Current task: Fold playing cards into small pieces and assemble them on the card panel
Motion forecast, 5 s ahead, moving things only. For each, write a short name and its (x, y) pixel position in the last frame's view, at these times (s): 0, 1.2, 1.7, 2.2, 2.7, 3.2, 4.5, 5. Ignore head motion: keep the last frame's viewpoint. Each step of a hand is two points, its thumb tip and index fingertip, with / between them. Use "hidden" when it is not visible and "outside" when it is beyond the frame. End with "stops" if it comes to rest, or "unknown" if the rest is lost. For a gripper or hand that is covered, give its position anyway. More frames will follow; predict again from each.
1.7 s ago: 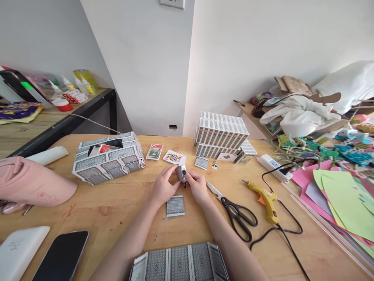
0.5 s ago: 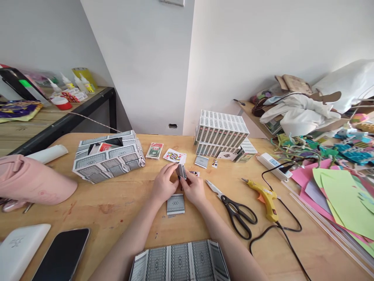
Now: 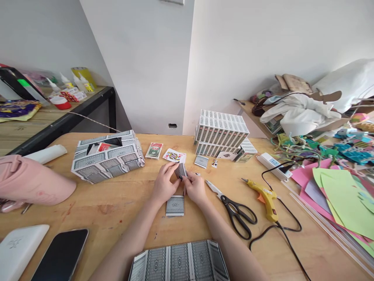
folded grey-backed card piece: (181, 171) (182, 178) (181, 179) (178, 179) (177, 179) (174, 182) (176, 183) (172, 205)
colourful face playing card: (174, 156) (174, 156) (174, 156) (174, 156) (174, 156) (174, 156) (185, 166) (176, 145)
left hand: (178, 178)/(180, 164) (180, 174)/(179, 176) (179, 174)/(178, 178) (175, 169)/(174, 177) (171, 168)/(170, 177) (168, 170)/(170, 165) (174, 173)/(177, 168) (177, 176)/(179, 177)
right hand: (183, 176)/(179, 178) (186, 170)/(184, 174) (186, 171)/(183, 175) (183, 172)/(183, 181) (188, 172)/(186, 186) (191, 171)/(190, 171) (193, 168)/(192, 163) (185, 149)/(178, 145)

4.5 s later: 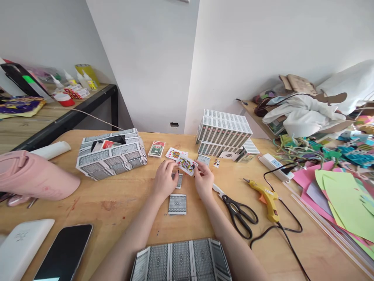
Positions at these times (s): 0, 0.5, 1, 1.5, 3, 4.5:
folded grey-backed card piece: (178, 182) (175, 205) stops
colourful face playing card: (187, 165) (178, 145) (177, 159) (194, 167) (184, 179) (181, 183)
stack of face-up playing cards: (175, 155) (175, 155) (176, 170) (178, 185) (179, 177) (179, 177)
left hand: (176, 172)/(179, 167) (179, 175)/(181, 176) (164, 165)/(165, 165) (178, 186)/(179, 176) (175, 181)/(174, 169) (174, 180)/(174, 182)
right hand: (195, 167)/(195, 163) (188, 149)/(181, 144) (187, 160)/(177, 159) (198, 167)/(197, 168) (186, 179)/(187, 183) (186, 180)/(184, 182)

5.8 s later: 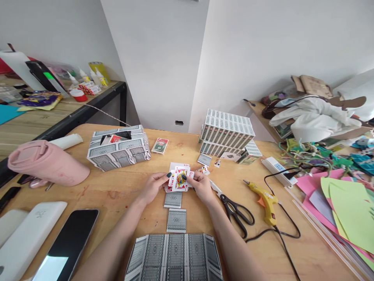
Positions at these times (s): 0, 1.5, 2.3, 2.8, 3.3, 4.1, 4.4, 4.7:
left hand: (171, 177)/(173, 180) (179, 180)/(180, 176) (179, 174)/(177, 178) (172, 173)/(170, 180) (172, 174)/(171, 182) (174, 179)/(173, 186) (172, 175)/(172, 183) (172, 175)/(172, 182)

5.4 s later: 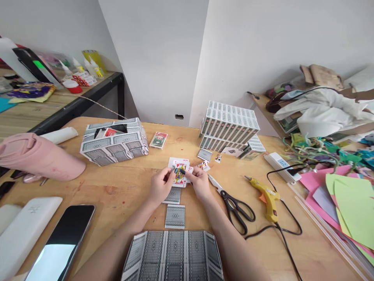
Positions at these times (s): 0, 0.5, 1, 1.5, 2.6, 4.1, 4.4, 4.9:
colourful face playing card: (181, 174) (182, 171) (181, 172) (182, 172) (180, 173) (178, 185) stops
left hand: (174, 173)/(173, 179) (176, 176)/(174, 185) (173, 175)/(169, 185) (174, 175)/(171, 184) (173, 172)/(171, 178) (175, 175)/(174, 180) stops

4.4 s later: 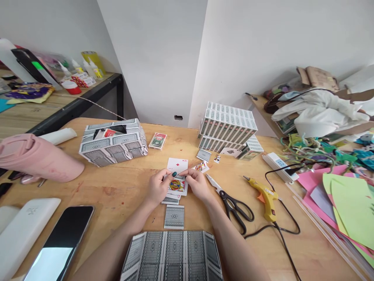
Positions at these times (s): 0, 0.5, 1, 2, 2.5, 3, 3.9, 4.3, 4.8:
colourful face playing card: (177, 185) (178, 183) (181, 185) (182, 186) (178, 183) (178, 182) (180, 171) stops
left hand: (174, 175)/(173, 180) (176, 177)/(176, 179) (174, 180)/(181, 179) (177, 178)/(173, 185) (175, 177)/(174, 179) (173, 175)/(176, 175) stops
right hand: (186, 179)/(181, 178) (182, 175)/(182, 177) (184, 173)/(186, 175) (184, 176)/(188, 180) (183, 178)/(182, 180) (183, 176)/(182, 177) (186, 172)/(188, 175) stops

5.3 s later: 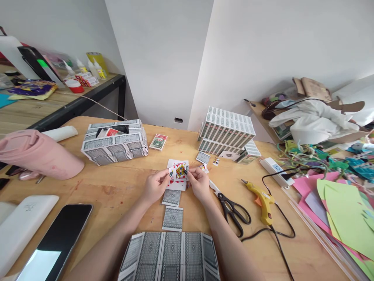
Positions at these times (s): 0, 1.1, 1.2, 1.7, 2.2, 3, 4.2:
colourful face playing card: (181, 171) (176, 172) (176, 173) (171, 174) (169, 175) (174, 172) (179, 171)
left hand: (171, 176)/(174, 174) (169, 174)/(169, 167) (167, 174)/(168, 168) (167, 174)/(168, 170) (167, 173)/(168, 171) (170, 171)/(169, 166) (173, 174)/(175, 174)
right hand: (187, 171)/(188, 175) (185, 179)/(180, 177) (185, 179)/(181, 178) (181, 183)/(175, 182) (178, 185)/(172, 184) (179, 181)/(175, 181) (185, 178)/(183, 178)

